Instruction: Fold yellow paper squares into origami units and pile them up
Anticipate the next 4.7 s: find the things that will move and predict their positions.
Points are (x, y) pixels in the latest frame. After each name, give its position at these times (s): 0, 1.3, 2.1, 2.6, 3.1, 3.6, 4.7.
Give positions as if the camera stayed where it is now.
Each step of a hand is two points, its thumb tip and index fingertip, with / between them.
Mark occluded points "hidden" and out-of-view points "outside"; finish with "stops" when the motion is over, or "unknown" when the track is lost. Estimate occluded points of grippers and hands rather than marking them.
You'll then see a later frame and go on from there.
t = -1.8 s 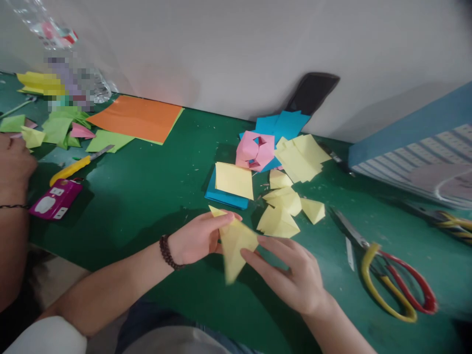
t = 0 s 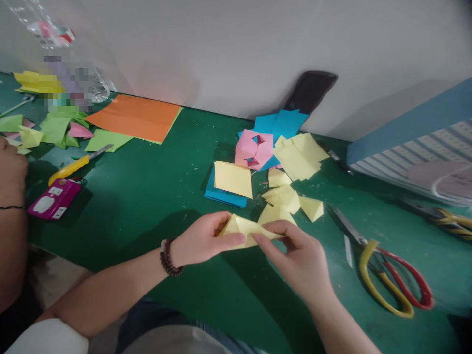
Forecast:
pale yellow paper square: (247, 232) (240, 234) (243, 227) (244, 225) (246, 224) (246, 227) (258, 231)
left hand: (248, 235)/(244, 233) (235, 217)/(225, 234) (227, 213)/(229, 224) (227, 215)/(233, 220) (227, 216)/(233, 219) (233, 213)/(223, 231) (247, 249)/(246, 248)
right hand: (255, 232)/(261, 236) (260, 231)/(261, 211) (240, 237)/(239, 237) (239, 235)/(240, 239) (252, 231)/(256, 241) (243, 234)/(241, 240) (245, 237)/(253, 243)

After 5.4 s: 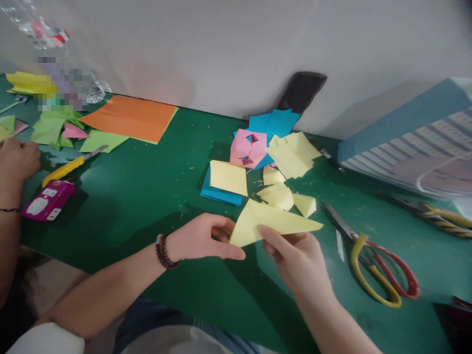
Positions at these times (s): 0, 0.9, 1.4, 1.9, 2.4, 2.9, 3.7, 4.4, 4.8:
pale yellow paper square: (264, 219) (254, 213) (251, 212) (251, 213) (248, 214) (244, 223) (240, 228) (244, 220) (245, 224)
left hand: (245, 257)/(242, 246) (249, 242)/(241, 241) (242, 238)/(238, 243) (242, 240)/(236, 244) (238, 239)/(234, 245) (242, 227)/(244, 223) (238, 221)/(233, 239) (230, 213)/(231, 222) (226, 216)/(232, 219)
right hand: (257, 225)/(270, 247) (241, 234)/(243, 238) (255, 225)/(260, 234) (272, 218)/(280, 230) (289, 210)/(292, 227) (280, 213)/(283, 224) (270, 215)/(277, 236) (241, 231)/(247, 237) (247, 229)/(249, 235)

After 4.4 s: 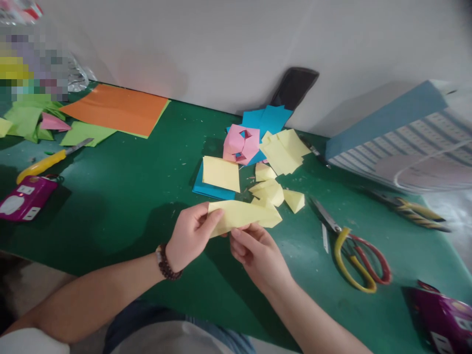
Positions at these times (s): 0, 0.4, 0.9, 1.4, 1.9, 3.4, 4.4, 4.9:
pale yellow paper square: (236, 216) (237, 220) (237, 224) (234, 222) (232, 220) (234, 224) (248, 208) (228, 212)
left hand: (222, 210)/(224, 218) (218, 213)/(224, 216) (219, 217)/(226, 220) (220, 214)/(222, 219) (217, 213)/(211, 227) (229, 243)/(223, 244) (216, 198)/(235, 217) (211, 194)/(223, 199)
right hand: (233, 227)/(239, 233) (239, 226)/(241, 232) (236, 228)/(240, 238) (255, 220)/(262, 234) (281, 207)/(281, 221) (254, 217)/(255, 217) (270, 215)/(269, 208) (241, 233)/(238, 223)

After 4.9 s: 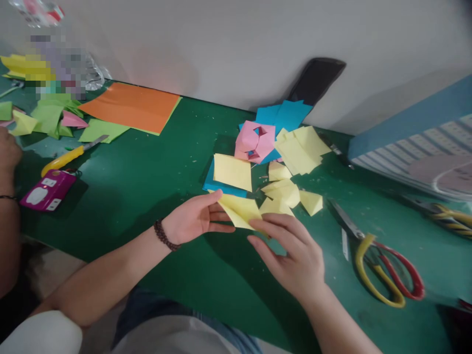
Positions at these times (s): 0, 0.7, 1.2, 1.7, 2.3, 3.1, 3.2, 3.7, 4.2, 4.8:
pale yellow paper square: (240, 210) (240, 226) (242, 225) (245, 223) (247, 221) (240, 235) (240, 235) (247, 211) (247, 220) (247, 223)
left hand: (223, 192)/(235, 197) (233, 216)/(241, 205) (242, 227)/(243, 215) (236, 208)/(244, 221) (237, 217)/(230, 224) (237, 227)/(236, 232) (237, 227)/(234, 235) (231, 209)/(232, 219) (232, 214)/(238, 217) (233, 217)/(239, 221)
right hand: (253, 233)/(251, 223) (269, 231)/(254, 222) (256, 233)/(258, 234) (256, 224)/(266, 224) (260, 220)/(264, 199) (256, 221)/(255, 222) (257, 221)/(254, 222) (244, 227)/(236, 226) (260, 220)/(259, 235) (273, 212)/(265, 221)

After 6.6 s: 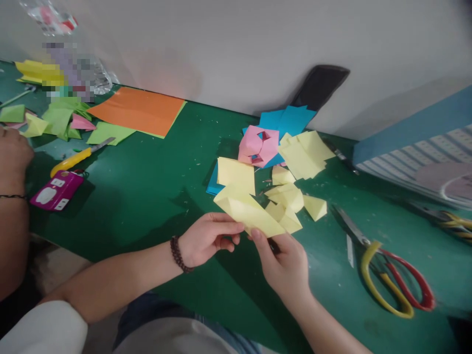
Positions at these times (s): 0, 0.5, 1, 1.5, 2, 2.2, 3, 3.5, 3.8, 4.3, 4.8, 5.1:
pale yellow paper square: (248, 212) (251, 212) (251, 211) (256, 209) (247, 223) (246, 232) (232, 217) (240, 229) (232, 232) (240, 234) (248, 230) (249, 228)
left hand: (250, 226)/(245, 230) (241, 214)/(233, 220) (228, 199)/(217, 208) (222, 189)/(225, 190) (241, 219)/(240, 220) (244, 225)/(240, 227) (250, 231)/(242, 202) (240, 226)/(249, 217) (234, 223)/(238, 209) (230, 228)/(242, 212) (249, 237)/(253, 227) (251, 231)/(246, 229)
right hand: (253, 229)/(247, 237) (254, 228)/(251, 237) (253, 228)/(250, 238) (259, 225)/(257, 238) (274, 223)/(260, 218) (258, 229)/(257, 240) (245, 238)/(250, 246) (263, 228)/(266, 227) (270, 239)/(246, 237) (264, 240)/(252, 241) (262, 228)/(270, 224) (261, 228)/(275, 213)

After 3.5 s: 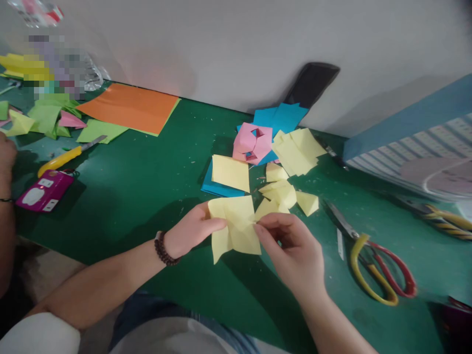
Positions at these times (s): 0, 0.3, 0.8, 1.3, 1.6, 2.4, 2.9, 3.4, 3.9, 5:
pale yellow paper square: (235, 226) (227, 229) (235, 231) (243, 226) (243, 225) (242, 230) (242, 230) (245, 243) (242, 249) (246, 217)
left hand: (234, 222)/(243, 214) (229, 220)/(233, 206) (225, 225)/(237, 209) (243, 234)/(248, 224) (245, 227)/(241, 226) (239, 226)/(233, 233) (237, 228)/(233, 233) (238, 239)/(233, 248) (238, 240)/(237, 246) (233, 216)/(230, 224)
right hand: (257, 224)/(260, 223) (264, 235)/(240, 234) (258, 236)/(247, 238) (256, 224)/(264, 221) (255, 225)/(269, 209) (255, 224)/(257, 217) (254, 225)/(256, 216) (251, 230)/(256, 213) (246, 234)/(249, 218) (246, 226)/(248, 233)

